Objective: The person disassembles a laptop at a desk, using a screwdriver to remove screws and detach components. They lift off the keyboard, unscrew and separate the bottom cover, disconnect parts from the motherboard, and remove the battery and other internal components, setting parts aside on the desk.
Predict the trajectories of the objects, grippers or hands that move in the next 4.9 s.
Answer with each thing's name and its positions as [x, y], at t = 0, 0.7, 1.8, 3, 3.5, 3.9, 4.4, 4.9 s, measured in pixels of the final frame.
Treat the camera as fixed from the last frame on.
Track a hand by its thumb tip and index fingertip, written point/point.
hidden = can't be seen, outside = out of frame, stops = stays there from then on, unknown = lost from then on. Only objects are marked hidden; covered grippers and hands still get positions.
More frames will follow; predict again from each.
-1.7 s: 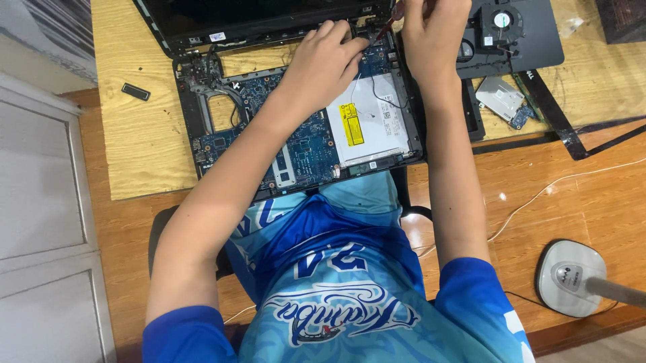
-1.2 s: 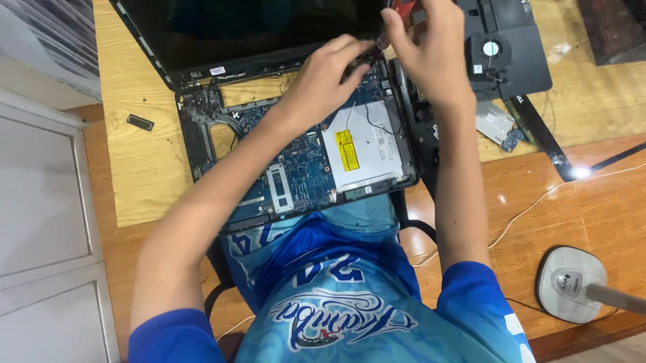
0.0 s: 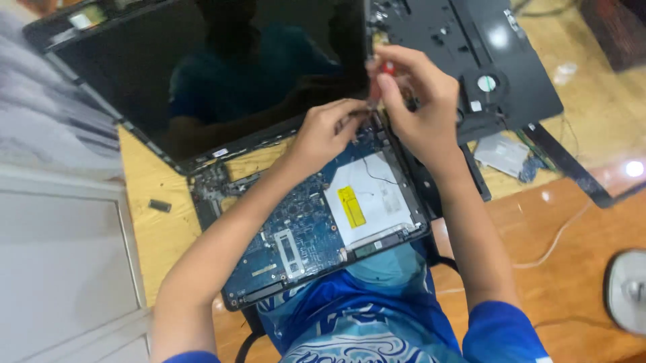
left hand: [365, 119]/[370, 108] [362, 120]/[370, 105] [351, 127]/[354, 120] [359, 128]/[366, 81] [360, 129]/[365, 83] [356, 132]/[365, 84] [360, 130]/[367, 85] [360, 128]/[364, 77]
right hand: [379, 77]/[377, 50] [382, 78]/[376, 60] [379, 71]/[378, 62] [382, 80]/[374, 54] [365, 89]/[370, 55] [367, 90]/[367, 61] [376, 91]/[370, 61] [375, 85]/[375, 61]

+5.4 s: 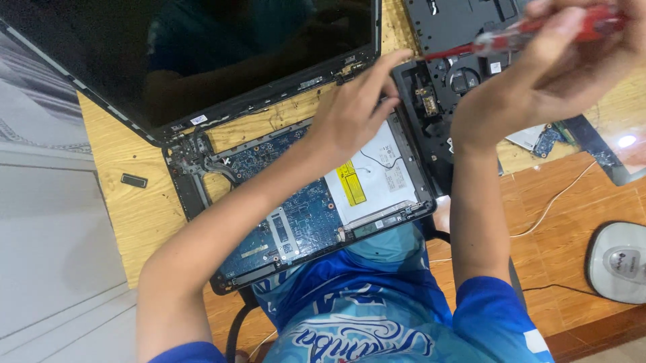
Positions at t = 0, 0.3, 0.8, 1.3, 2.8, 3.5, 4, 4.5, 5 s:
red-handled screwdriver: [525, 34] [538, 41] [431, 23] [405, 36] [400, 37] [405, 33] [418, 29] [403, 33] [418, 38]
left hand: [389, 98]/[403, 46] [438, 127]/[459, 59] [360, 92]/[366, 62] [367, 101]/[368, 92] [381, 79]/[380, 74] [388, 82]/[392, 70] [393, 74]/[395, 66] [382, 87]/[384, 79] [379, 91]/[385, 71]
right hand: [571, 22]/outside [599, 17]/[625, 1] [413, 9]/outside [396, 17]/[411, 3] [391, 30]/[398, 16] [400, 28]/[403, 1] [392, 31]/[420, 8] [399, 39]/[397, 12] [404, 36]/[410, 5]

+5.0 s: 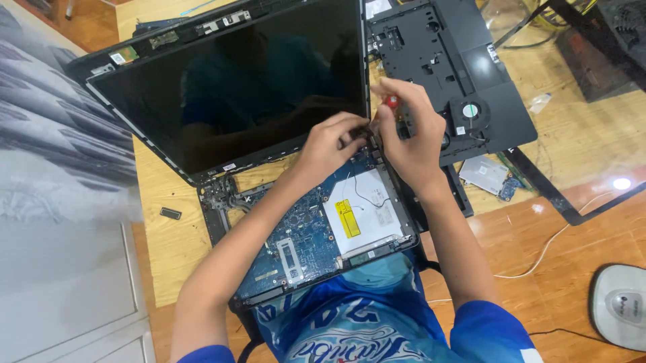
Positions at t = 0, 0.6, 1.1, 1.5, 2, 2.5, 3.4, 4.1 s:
red-handled screwdriver: [388, 107] [380, 107] [374, 111] [370, 112] [369, 106] [433, 86] [384, 128] [378, 131]
left hand: [365, 143]/[369, 128] [352, 148]/[356, 138] [359, 148]/[357, 143] [360, 146]/[358, 138] [361, 144]/[356, 141] [371, 139]/[365, 134] [348, 172]/[350, 159] [351, 168]/[353, 149]
right hand: [378, 105]/[378, 86] [374, 112]/[373, 93] [367, 113]/[366, 92] [374, 109]/[365, 82] [363, 113]/[363, 78] [461, 81]/[485, 54] [384, 115]/[398, 98] [373, 123]/[382, 107]

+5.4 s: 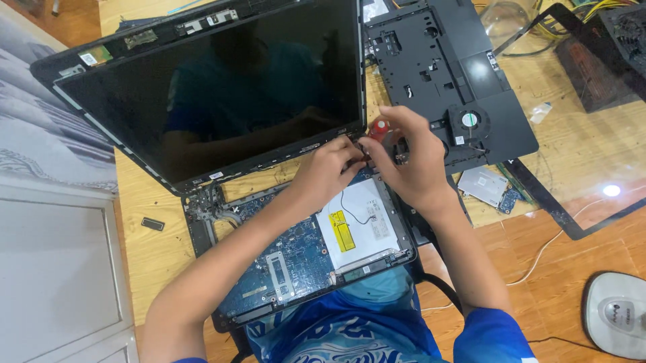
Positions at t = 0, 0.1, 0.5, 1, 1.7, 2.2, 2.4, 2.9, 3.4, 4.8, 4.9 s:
left hand: [361, 168]/[361, 159] [362, 167]/[363, 157] [364, 169]/[363, 160] [369, 165]/[371, 151] [368, 163]/[370, 149] [363, 164]/[370, 150] [361, 161]/[366, 151] [351, 151]/[357, 140] [349, 170]/[351, 161] [357, 162]/[354, 154] [359, 164]/[353, 157]
right hand: [367, 140]/[386, 110] [373, 136]/[389, 116] [371, 148]/[385, 127] [387, 132]/[381, 111] [376, 134]/[381, 103] [373, 132]/[385, 108] [368, 132]/[380, 109] [373, 128]/[381, 113] [365, 136]/[377, 112] [378, 123]/[387, 95] [382, 133]/[380, 108]

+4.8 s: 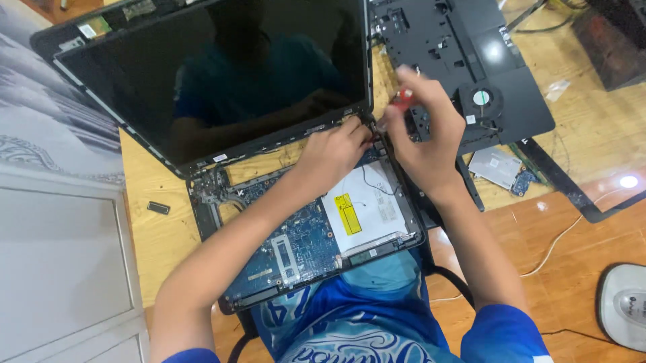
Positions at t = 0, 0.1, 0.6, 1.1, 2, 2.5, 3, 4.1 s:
red-handled screwdriver: [397, 107] [396, 111] [406, 108] [459, 98] [400, 124] [395, 125] [393, 134] [386, 139]
left hand: [369, 148]/[366, 139] [370, 149]/[364, 142] [364, 140]/[356, 130] [410, 157]/[413, 158] [359, 177]/[359, 168] [373, 160]/[380, 148] [379, 159]/[381, 146] [378, 163]/[377, 154]
right hand: [391, 105]/[402, 74] [396, 115]/[395, 88] [417, 91]/[425, 71] [471, 81]/[513, 57] [396, 115]/[413, 99] [387, 123]/[404, 102] [392, 135]/[394, 111] [382, 145]/[383, 117]

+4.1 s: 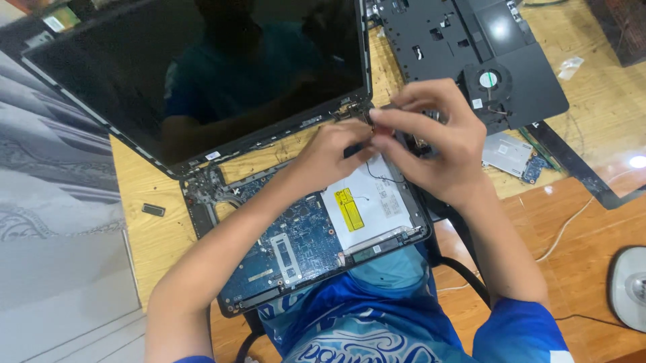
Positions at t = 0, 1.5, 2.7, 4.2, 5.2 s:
red-handled screwdriver: [382, 131] [390, 122] [394, 121] [481, 172] [451, 227]
left hand: [376, 155]/[374, 145] [377, 151]/[380, 137] [372, 156]/[375, 143] [355, 255]/[344, 192] [324, 274]/[334, 250]
right hand: [378, 137]/[378, 109] [390, 123]/[382, 88] [390, 133]/[380, 81] [457, 169]/[447, 146] [429, 219]/[418, 164]

